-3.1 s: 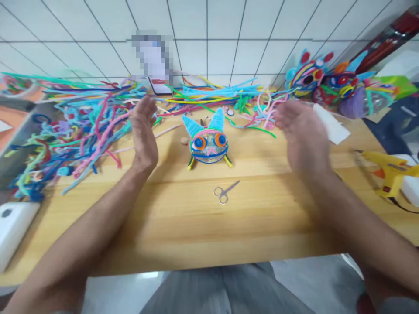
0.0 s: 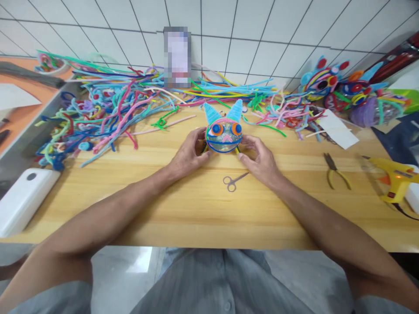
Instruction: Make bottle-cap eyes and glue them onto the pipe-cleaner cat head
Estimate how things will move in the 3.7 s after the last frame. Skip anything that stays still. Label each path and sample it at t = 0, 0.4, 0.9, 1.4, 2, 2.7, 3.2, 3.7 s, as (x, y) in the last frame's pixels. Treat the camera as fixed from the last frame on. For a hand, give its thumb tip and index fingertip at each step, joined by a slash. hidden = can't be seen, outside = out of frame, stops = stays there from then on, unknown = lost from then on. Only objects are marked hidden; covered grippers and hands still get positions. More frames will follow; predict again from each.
right hand: (238, 154)/(240, 137) (241, 150)/(241, 139) (244, 138)/(244, 139) (241, 134)/(242, 140) (241, 133)/(242, 140) (248, 128)/(244, 137) (250, 130)/(251, 130) (242, 136)/(240, 136)

